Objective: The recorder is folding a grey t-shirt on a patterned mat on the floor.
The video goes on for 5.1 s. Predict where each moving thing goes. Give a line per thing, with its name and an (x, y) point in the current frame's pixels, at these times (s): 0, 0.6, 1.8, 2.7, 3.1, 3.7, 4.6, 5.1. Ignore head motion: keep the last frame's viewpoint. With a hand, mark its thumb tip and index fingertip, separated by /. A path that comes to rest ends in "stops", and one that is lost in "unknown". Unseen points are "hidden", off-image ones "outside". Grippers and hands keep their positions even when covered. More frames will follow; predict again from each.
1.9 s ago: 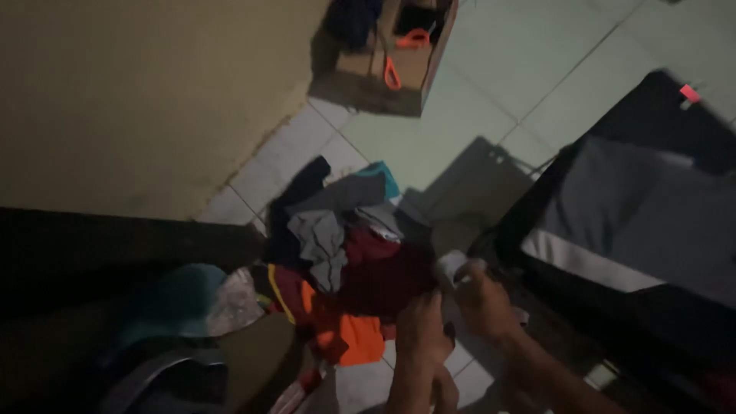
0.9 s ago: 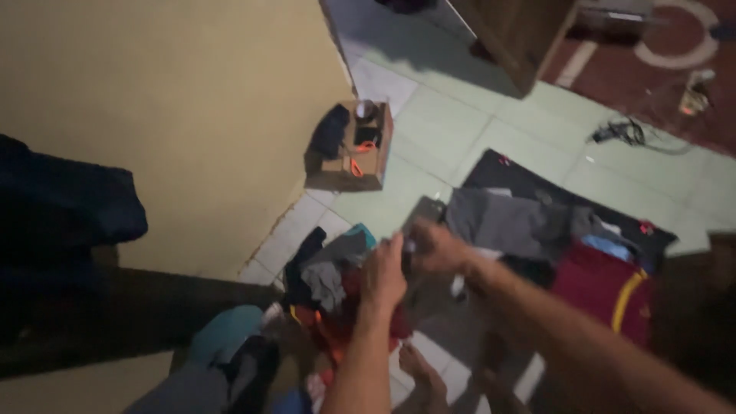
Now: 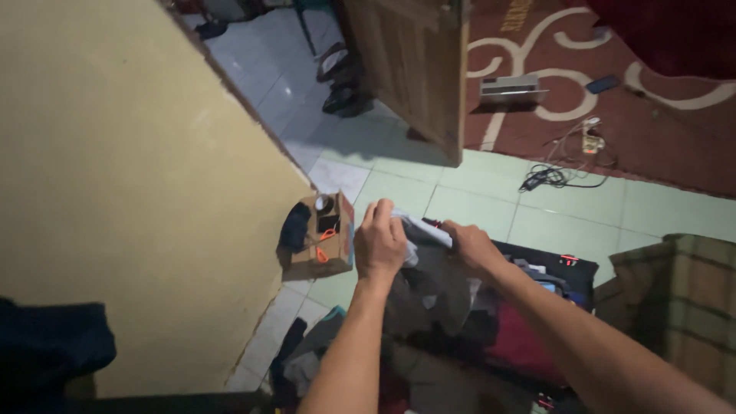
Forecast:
grey t-shirt with Bloods logo: (428, 276) (485, 277) outside outside outside outside outside outside
left hand: (392, 216)/(392, 209) (461, 212)/(459, 211) outside outside outside outside outside outside
right hand: (447, 254)/(445, 232) (513, 282)/(512, 266) outside outside outside outside outside outside

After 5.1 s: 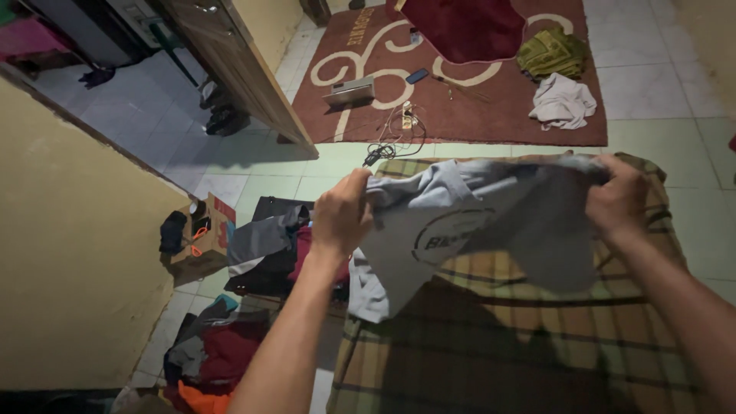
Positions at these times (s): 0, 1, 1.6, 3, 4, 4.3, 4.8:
grey t-shirt with Bloods logo: (466, 221) (487, 240) (484, 320) (474, 271) stops
left hand: (367, 200)/(370, 177) (394, 153)/(395, 142) (370, 280)/(395, 268) (445, 356)/(441, 315) (439, 372)/(448, 341) (445, 375)/(447, 342) (439, 382)/(446, 349)
right hand: (591, 182)/(591, 175) (566, 176)/(588, 180) (627, 255)/(633, 258) (502, 367)/(511, 328) outside/(481, 355) outside/(486, 362) (515, 395)/(507, 380)

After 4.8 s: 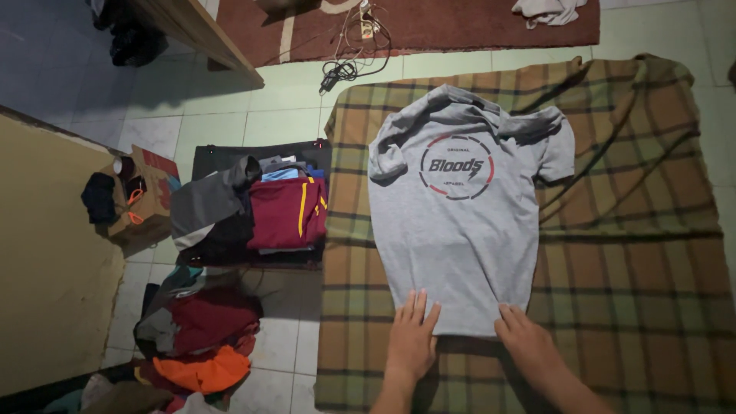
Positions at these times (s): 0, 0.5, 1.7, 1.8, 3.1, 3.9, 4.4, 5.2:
grey t-shirt with Bloods logo: (458, 209) (462, 246) (458, 245) (461, 243) (456, 216) (455, 211) (456, 212) (472, 220)
left hand: (433, 338)/(437, 304) (434, 382)/(442, 351) (416, 295)/(409, 262) (421, 284)/(414, 249) (351, 163)/(347, 161) (310, 161)/(314, 158) (331, 170)/(313, 171) (401, 268)/(400, 268)
right hand: (510, 336)/(501, 323) (511, 388)/(504, 378) (471, 317)/(468, 293) (472, 299)/(469, 272) (530, 167)/(547, 126) (597, 131)/(599, 137) (598, 158)/(625, 143) (473, 229)/(472, 201)

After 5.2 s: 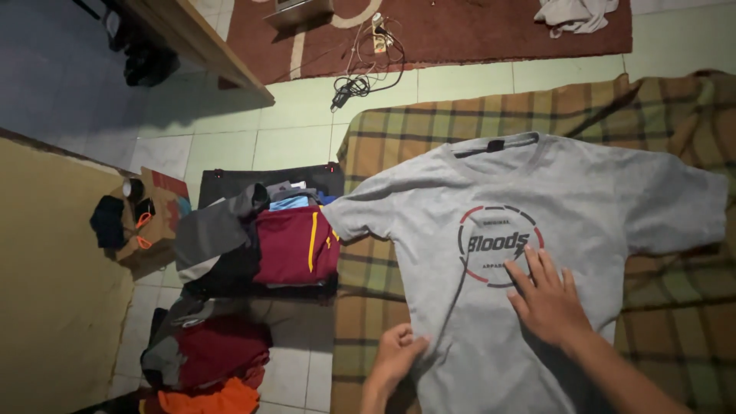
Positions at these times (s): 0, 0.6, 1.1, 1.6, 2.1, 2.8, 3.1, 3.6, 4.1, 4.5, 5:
grey t-shirt with Bloods logo: (508, 282) (504, 282) (504, 281) (502, 285) (499, 286) (507, 290) (501, 281) (498, 285) (491, 302) stops
left hand: (424, 334)/(422, 331) (436, 388)/(437, 382) (435, 401)/(413, 366) outside/(388, 405) outside/(327, 413) (445, 289)/(432, 256) (422, 275)/(412, 244) (449, 289)/(438, 253) (460, 302)/(451, 264) (458, 299)/(451, 262) (457, 296)/(451, 260)
right hand: (510, 294)/(509, 260) (509, 294)/(507, 259) (509, 293)/(507, 258) (504, 297)/(502, 260) (504, 299)/(501, 262) (524, 346)/(534, 303) (530, 358)/(540, 312) (513, 363)/(519, 320) (488, 363)/(502, 319) outside/(487, 413) outside

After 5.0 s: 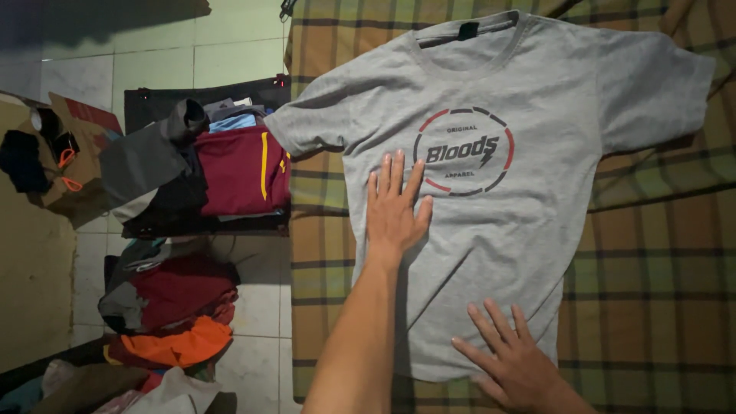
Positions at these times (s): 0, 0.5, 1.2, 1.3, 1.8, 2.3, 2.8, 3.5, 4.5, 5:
grey t-shirt with Bloods logo: (466, 195) (470, 204) (465, 203) (466, 200) (473, 201) (473, 198) (473, 189) (472, 172) (473, 155) (474, 150)
left hand: (429, 200)/(421, 160) (433, 201)/(418, 158) (432, 192)/(419, 151) (432, 191)/(421, 151) (433, 183)/(420, 145) (424, 163)/(412, 126) (414, 103)/(402, 71) (414, 77)/(387, 44) (449, 84)/(434, 40) (446, 79)/(425, 40)
right hand: (472, 383)/(455, 338) (509, 391)/(491, 370) (547, 376)/(550, 357) (551, 382)/(552, 355) outside/(584, 376) (550, 297)/(557, 268) (508, 111)/(515, 75) (532, 59)/(554, 21) (459, 89)/(466, 48) (460, 87)/(476, 40)

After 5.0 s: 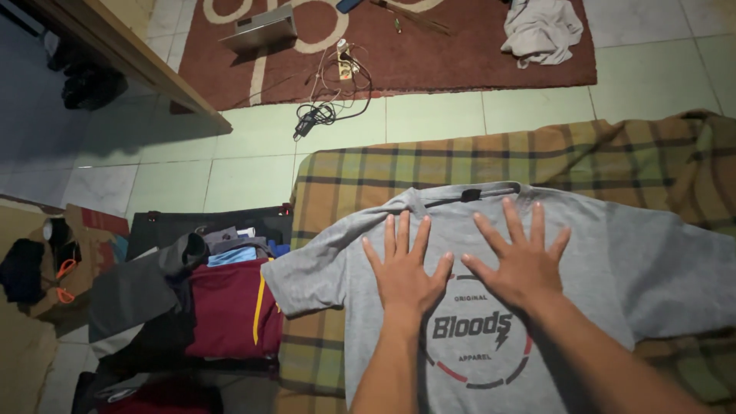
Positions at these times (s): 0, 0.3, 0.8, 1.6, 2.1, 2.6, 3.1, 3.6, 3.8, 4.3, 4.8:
grey t-shirt with Bloods logo: (483, 328) (482, 330) (479, 333) (493, 362) (486, 369) (492, 378) (490, 397) stops
left hand: (449, 256)/(425, 217) (421, 247)/(399, 214) (392, 251)/(377, 217) (456, 334)/(433, 292) (484, 405)/(474, 358) outside/(391, 389) outside outside outside stops
right hand: (464, 261)/(478, 215) (492, 247)/(503, 209) (536, 264)/(521, 228) (549, 346)/(560, 304) outside/(493, 377) outside/(545, 386) outside outside outside outside outside

